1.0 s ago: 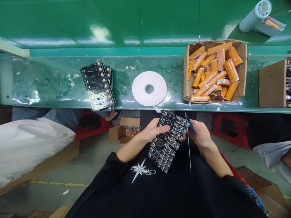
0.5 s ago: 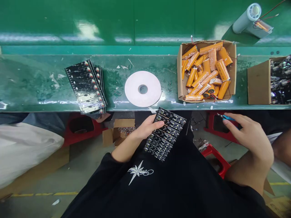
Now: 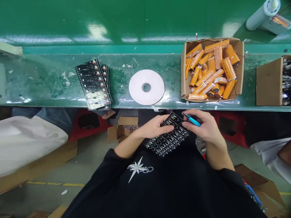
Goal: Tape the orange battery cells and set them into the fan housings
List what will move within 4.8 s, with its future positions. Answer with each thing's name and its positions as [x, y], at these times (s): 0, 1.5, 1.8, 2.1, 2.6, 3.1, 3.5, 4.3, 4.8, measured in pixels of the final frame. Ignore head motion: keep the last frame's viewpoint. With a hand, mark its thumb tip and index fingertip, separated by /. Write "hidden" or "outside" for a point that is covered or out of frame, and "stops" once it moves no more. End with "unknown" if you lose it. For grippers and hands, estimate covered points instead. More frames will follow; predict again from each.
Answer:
blue-handled cutters: [193, 121] [215, 84] stops
black circuit board panel: [169, 135] [170, 138] [169, 135] [170, 136] [168, 132] [171, 132] [172, 132] [174, 129] [175, 137]
left hand: [176, 129]/[178, 125] [180, 125]/[178, 133] [174, 123]/[175, 119] [177, 123]/[166, 131] [176, 121]/[166, 132] [174, 121]/[173, 119] [171, 124]/[163, 132] [170, 123]/[171, 126] [165, 134]/[161, 132]
right hand: [180, 125]/[179, 117] [188, 123]/[184, 121] [174, 133]/[173, 132] [176, 130]/[177, 130] [182, 123]/[183, 121] [170, 133]/[171, 127] [171, 134]/[172, 130] [168, 137]/[170, 128] [176, 142]/[173, 133]

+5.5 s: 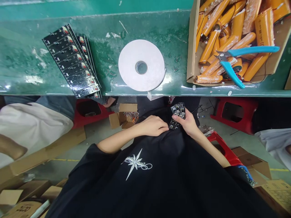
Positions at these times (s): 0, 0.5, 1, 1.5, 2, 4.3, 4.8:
black circuit board panel: [177, 115] [176, 114] [174, 113] [169, 114] [208, 117] hidden hidden
black circuit board panel: [71, 61] [71, 61] [71, 61] [71, 61] [71, 61] hidden [186, 115]
left hand: [167, 128]/[163, 132] [169, 127]/[164, 131] [170, 123]/[165, 126] [172, 124]/[167, 125] [158, 111]/[156, 113] unknown
right hand: [172, 116]/[174, 112] [170, 115]/[173, 110] [169, 111]/[171, 109] [164, 110]/[166, 110] [211, 128]/[198, 114] [261, 85]/[286, 59] unknown

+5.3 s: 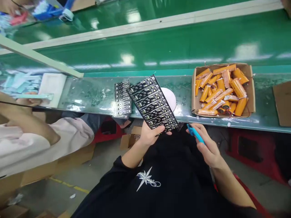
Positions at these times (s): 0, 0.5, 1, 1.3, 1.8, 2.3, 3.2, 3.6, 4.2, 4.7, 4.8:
blue-handled cutters: [196, 133] [186, 135] [187, 136] [184, 132] [187, 135] [187, 136] [190, 139] [192, 142] [193, 142] [191, 139] [190, 138]
black circuit board panel: [152, 105] [145, 103] [146, 101] [146, 100] [156, 104] [161, 106] [169, 110] [173, 116] [175, 120] [167, 122] [166, 122]
left hand: [165, 126]/[162, 118] [163, 125]/[157, 110] [163, 125]/[159, 113] [164, 126]/[161, 119] [171, 132]/[169, 131] unknown
right hand: [195, 144]/[187, 126] [184, 144]/[183, 126] [186, 143]/[181, 126] [187, 141]/[179, 127] [182, 136]/[178, 122] [180, 134]/[178, 130] [182, 141]/[179, 135] [180, 154]/[179, 142] [193, 168]/[188, 149] [183, 146]/[180, 137] [182, 144]/[179, 136]

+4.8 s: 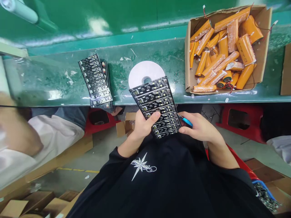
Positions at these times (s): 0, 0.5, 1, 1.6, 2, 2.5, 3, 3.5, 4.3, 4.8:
blue-handled cutters: [186, 121] [188, 123] [188, 118] [189, 118] [188, 121] [189, 123] [190, 122] [230, 119] [227, 62] [227, 62]
black circuit board panel: [156, 107] [166, 120] [167, 118] [167, 120] [167, 119] [169, 127] [170, 129] [169, 134] [174, 125] [170, 133]
left hand: [160, 113]/[159, 105] [165, 117]/[166, 108] [167, 118]/[168, 111] [166, 121]/[171, 116] [160, 115]/[166, 109] [166, 113]/[169, 114] [168, 115]/[171, 116] [171, 120]/[173, 119] [178, 123]/[176, 122] [183, 130]/[174, 132]
right hand: [177, 130]/[174, 120] [189, 142]/[182, 130] [182, 130]/[180, 124] [180, 129]/[177, 120] [180, 133]/[182, 126] [183, 135]/[180, 129] [185, 133]/[181, 128] [218, 123]/[222, 116] [184, 121]/[185, 112] [186, 124]/[184, 127]

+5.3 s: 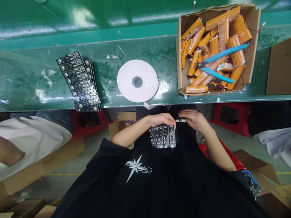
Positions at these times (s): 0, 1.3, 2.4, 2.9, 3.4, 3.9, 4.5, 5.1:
black circuit board panel: [164, 133] [163, 131] [166, 130] [170, 125] [161, 128] [169, 126] [162, 129] [174, 120]
left hand: [176, 125]/[173, 131] [176, 118]/[172, 125] [181, 113]/[177, 120] [169, 118]/[170, 117] [171, 119]/[162, 126] [169, 117]/[170, 113] [171, 120]/[163, 125] [169, 114]/[166, 121]
right hand: [183, 118]/[177, 119] [176, 122]/[174, 119] [184, 109]/[182, 107] [169, 124]/[170, 120] [171, 120]/[173, 117] [166, 130]/[168, 121] [174, 119]/[174, 112] [170, 127]/[172, 118]

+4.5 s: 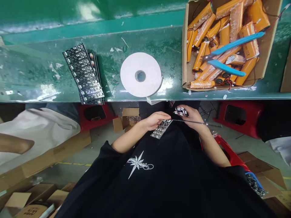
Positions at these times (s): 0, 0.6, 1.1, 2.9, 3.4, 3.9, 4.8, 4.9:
black circuit board panel: [165, 125] [177, 116] [178, 132] [194, 111] [231, 122] [237, 124] [198, 118] [200, 117]
left hand: [174, 116]/[166, 121] [172, 110]/[168, 117] [169, 132]/[179, 132] [188, 120]/[177, 128] [224, 133]/[202, 142] [218, 146]/[194, 151] [179, 114]/[172, 123] [177, 113]/[172, 122]
right hand: [177, 115]/[177, 108] [173, 123]/[175, 114] [181, 142]/[175, 131] [200, 114]/[183, 103] [232, 122]/[209, 102] unknown

